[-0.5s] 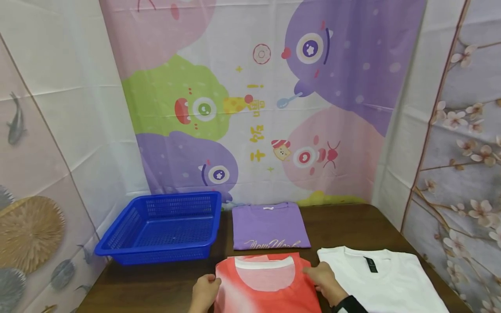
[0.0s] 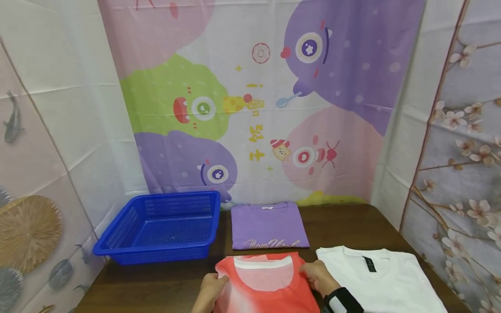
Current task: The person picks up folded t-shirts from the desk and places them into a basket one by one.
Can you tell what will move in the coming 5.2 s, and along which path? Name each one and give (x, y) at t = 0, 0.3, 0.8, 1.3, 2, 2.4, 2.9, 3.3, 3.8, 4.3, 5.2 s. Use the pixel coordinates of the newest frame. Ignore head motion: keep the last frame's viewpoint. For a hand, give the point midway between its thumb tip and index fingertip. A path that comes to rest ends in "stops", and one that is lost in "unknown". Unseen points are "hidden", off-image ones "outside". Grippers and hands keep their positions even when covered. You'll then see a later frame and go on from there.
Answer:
red and pink folded t-shirt: (265, 288) (264, 288) (264, 290) (265, 288) (268, 288) (267, 286) (265, 284) (261, 282) (247, 277) (231, 267) (197, 247)
left hand: (224, 273) (225, 275) (225, 270) (227, 269) (230, 269) (230, 267) (229, 263) (222, 261) (207, 258) (191, 250) (156, 235)
right hand: (297, 265) (297, 265) (294, 262) (291, 262) (293, 263) (291, 261) (288, 259) (284, 256) (273, 251) (260, 242) (231, 223)

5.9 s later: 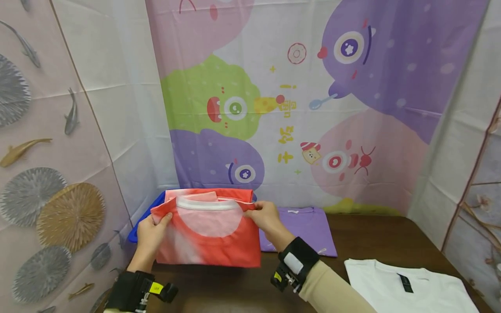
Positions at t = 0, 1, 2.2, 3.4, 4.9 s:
red and pink folded t-shirt: (207, 228) (192, 207) (193, 217) (193, 221) (199, 226)
left hand: (171, 213) (158, 191) (158, 207) (161, 220) (165, 211)
right hand: (243, 210) (229, 193) (225, 213) (228, 219) (266, 222)

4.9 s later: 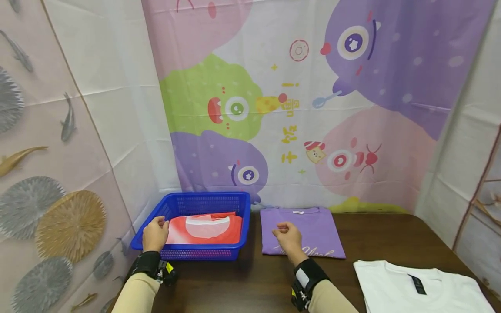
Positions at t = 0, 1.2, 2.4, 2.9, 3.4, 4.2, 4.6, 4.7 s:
left hand: (167, 216) (237, 220) (259, 245) (258, 243) (262, 245) (263, 248) (261, 252) (261, 253)
right hand: (271, 225) (294, 233) (337, 251) (338, 247) (336, 248) (336, 251) (336, 257) (336, 258)

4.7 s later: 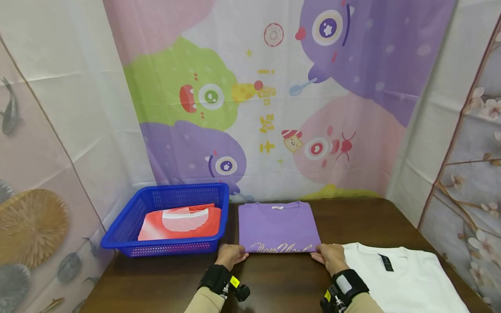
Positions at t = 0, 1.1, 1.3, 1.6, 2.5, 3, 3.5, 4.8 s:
purple folded t-shirt: (278, 227) (278, 233) (278, 233) (278, 233) (279, 239) (279, 247) (279, 247) (279, 262)
left hand: (241, 244) (240, 249) (240, 248) (239, 247) (237, 250) (238, 259) (237, 253) (234, 262)
right hand: (313, 244) (311, 249) (311, 248) (310, 248) (313, 252) (313, 258) (314, 255) (313, 263)

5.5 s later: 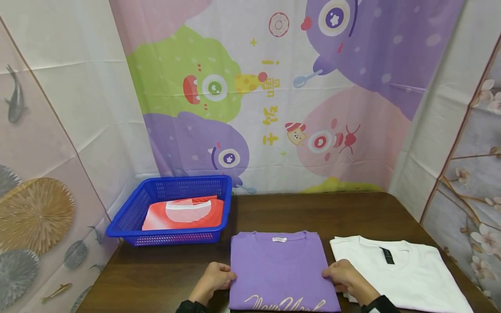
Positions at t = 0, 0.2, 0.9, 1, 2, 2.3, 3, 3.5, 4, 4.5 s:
purple folded t-shirt: (281, 270) (282, 270) (279, 275) (277, 278) (276, 277) (276, 275) (273, 271) (254, 264) (228, 245) (201, 219)
left hand: (233, 267) (236, 262) (234, 258) (233, 261) (237, 252) (238, 250) (234, 246) (214, 239) (187, 223) (159, 199)
right hand: (318, 269) (315, 260) (313, 257) (312, 261) (306, 254) (306, 251) (303, 246) (290, 237) (268, 221) (246, 199)

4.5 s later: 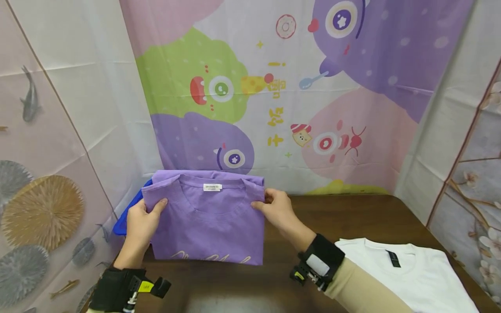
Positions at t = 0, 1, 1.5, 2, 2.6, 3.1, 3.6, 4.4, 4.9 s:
purple folded t-shirt: (207, 218) (176, 187) (177, 186) (177, 200) (177, 205) (182, 206) (185, 203) (192, 205) (192, 210)
left hand: (166, 198) (132, 172) (135, 170) (137, 187) (138, 202) (143, 202) (148, 201) (160, 198) (151, 207)
right hand: (251, 199) (222, 176) (221, 175) (219, 189) (219, 198) (227, 199) (246, 201) (276, 213) (277, 215)

